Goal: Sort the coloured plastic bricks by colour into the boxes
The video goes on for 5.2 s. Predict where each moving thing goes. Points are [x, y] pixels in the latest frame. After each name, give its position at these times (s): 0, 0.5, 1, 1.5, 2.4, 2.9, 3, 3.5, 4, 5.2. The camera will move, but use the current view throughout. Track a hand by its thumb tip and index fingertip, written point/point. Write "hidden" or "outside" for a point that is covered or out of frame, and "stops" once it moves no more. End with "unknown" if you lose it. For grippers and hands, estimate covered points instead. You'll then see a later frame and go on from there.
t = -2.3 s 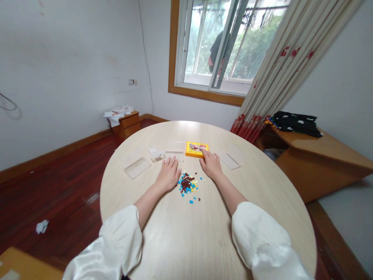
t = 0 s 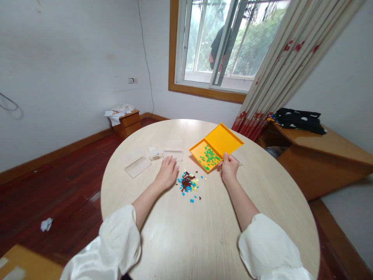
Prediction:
yellow hinged plastic box: [214, 148] [220, 147] [215, 153] [209, 162] [216, 155] [217, 154] [218, 154] [219, 152] [211, 162] [204, 152]
bunch of green bricks: [210, 156] [209, 163] [202, 175] [201, 177] [207, 183] stops
right hand: [226, 151]/[223, 160] [229, 156]/[226, 164] [223, 164]/[219, 169] [219, 173]/[212, 170] [224, 167]/[218, 171] [225, 166]/[220, 171] [225, 166]/[220, 170] [223, 165]/[219, 170] [224, 165]/[225, 175] [216, 148]/[213, 155]

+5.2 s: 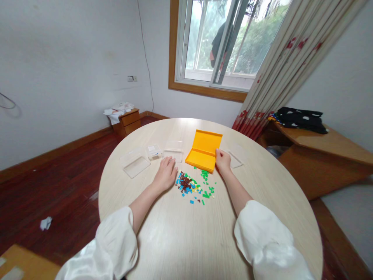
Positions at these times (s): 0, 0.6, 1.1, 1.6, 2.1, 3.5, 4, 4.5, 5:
yellow hinged plastic box: [204, 152] [201, 152] [201, 152] [201, 152] [201, 152] [207, 151] [213, 151] [217, 148] [215, 151]
clear hinged plastic box: [135, 163] [135, 163] [135, 163] [135, 163] [133, 165] [151, 152] [163, 149] stops
small clear plastic box: [154, 152] [154, 152] [154, 152] [155, 151] [156, 150] [173, 149] [181, 151] stops
clear hinged plastic box: [173, 150] [173, 150] [173, 150] [173, 150] [173, 150] [191, 149] [202, 149] stops
clear hinged plastic box: [235, 158] [235, 158] [235, 158] [235, 158] [235, 158] [227, 153] [230, 151] [217, 153] [235, 153]
left hand: [176, 168]/[175, 160] [176, 167]/[176, 160] [178, 169]/[176, 159] [160, 158]/[160, 149] [159, 163]/[160, 159] [177, 161]/[174, 161] [179, 158]/[180, 159] [180, 157]/[179, 156] [178, 160]/[177, 153]
right hand: [216, 148]/[213, 155] [211, 151]/[209, 147] [213, 148]/[212, 146] [216, 150]/[213, 149] [224, 158]/[219, 156] [227, 164]/[223, 164] [230, 163]/[226, 163] [220, 165]/[215, 163] [235, 161]/[231, 161]

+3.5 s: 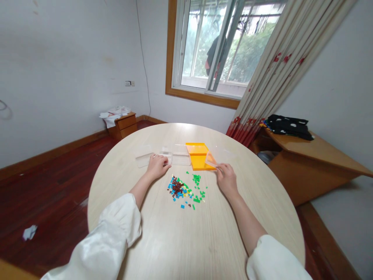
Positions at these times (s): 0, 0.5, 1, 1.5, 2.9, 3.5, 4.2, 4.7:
yellow hinged plastic box: [199, 156] [205, 156] [207, 153] [206, 156] [203, 154] stops
pile of mixed-colour bricks: [179, 189] [179, 189] [179, 189] [179, 189] [179, 189] [185, 194] [183, 188] [183, 183]
clear hinged plastic box: [145, 156] [156, 154] [157, 154] [157, 153] [149, 153] stops
small clear plastic box: [166, 154] [174, 155] [174, 156] [174, 156] [167, 153] stops
clear hinged plastic box: [217, 158] [220, 156] [207, 158] [224, 158] [229, 161] stops
left hand: [170, 165]/[167, 166] [172, 163]/[172, 163] [172, 162]/[172, 161] [171, 164]/[170, 158] [170, 162]/[170, 155] [190, 181]/[194, 173] [182, 168]/[185, 169] [184, 170]/[186, 170]
right hand: [218, 169]/[215, 169] [220, 167]/[217, 167] [210, 170]/[206, 168] [226, 166]/[222, 165] [228, 173]/[228, 164] [187, 186]/[181, 176] [179, 189]/[181, 185] [184, 180]/[185, 181]

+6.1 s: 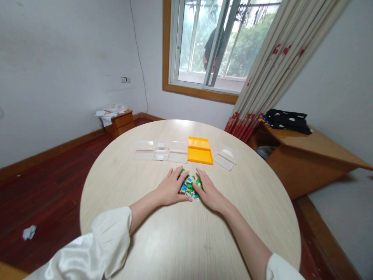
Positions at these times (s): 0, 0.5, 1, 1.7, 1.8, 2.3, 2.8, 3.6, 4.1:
pile of mixed-colour bricks: [190, 186] [194, 187] [190, 181] [185, 183] [183, 184] [176, 184] [174, 179] [176, 181] [178, 183]
left hand: [192, 201]/[189, 173] [193, 183]/[194, 183] [186, 171]/[188, 171] [188, 171]/[185, 171] [186, 168]/[186, 170] [177, 164]/[179, 160] [175, 162]/[177, 160] [177, 164]/[181, 165] [176, 162]/[181, 165]
right hand: [193, 183]/[195, 169] [193, 175]/[195, 164] [195, 176]/[194, 165] [192, 177]/[192, 165] [188, 180]/[191, 167] [167, 196]/[178, 167] [168, 180]/[170, 167] [175, 173]/[174, 175] [186, 164]/[183, 174]

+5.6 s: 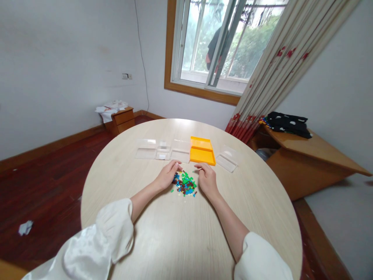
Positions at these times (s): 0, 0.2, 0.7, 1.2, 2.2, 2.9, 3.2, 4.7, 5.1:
pile of mixed-colour bricks: [185, 184] [185, 184] [183, 185] [185, 184] [173, 182] [184, 187] [191, 189] [190, 185] [190, 185]
left hand: [178, 162]/[181, 165] [178, 162]/[180, 165] [179, 165]/[182, 165] [183, 167]/[185, 166] [178, 161]/[181, 163] [180, 163]/[184, 166] [191, 187]/[189, 172] [175, 213]/[164, 181] [176, 213]/[162, 183]
right hand: [201, 171]/[193, 167] [203, 172]/[195, 167] [186, 175]/[181, 165] [190, 172]/[183, 164] [179, 181]/[179, 183] [188, 173]/[186, 181] [203, 170]/[192, 171] [203, 202]/[217, 182] [197, 205]/[213, 188]

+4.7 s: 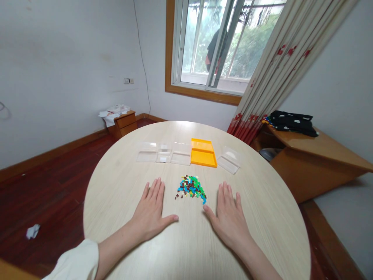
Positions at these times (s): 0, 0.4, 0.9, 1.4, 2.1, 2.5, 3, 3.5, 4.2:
left hand: [177, 217]/[165, 184] [177, 216]/[163, 186] [176, 214]/[164, 186] [173, 223]/[178, 188] [171, 199]/[178, 182] [186, 178]/[186, 169] [182, 165]/[187, 170] [181, 167]/[176, 170] [176, 162]/[173, 170]
right hand: [204, 205]/[219, 185] [199, 208]/[214, 191] [200, 207]/[214, 191] [203, 220]/[203, 192] [207, 203]/[208, 184] [194, 174]/[193, 166] [202, 165]/[188, 169] [198, 177]/[197, 179] [202, 178]/[192, 175]

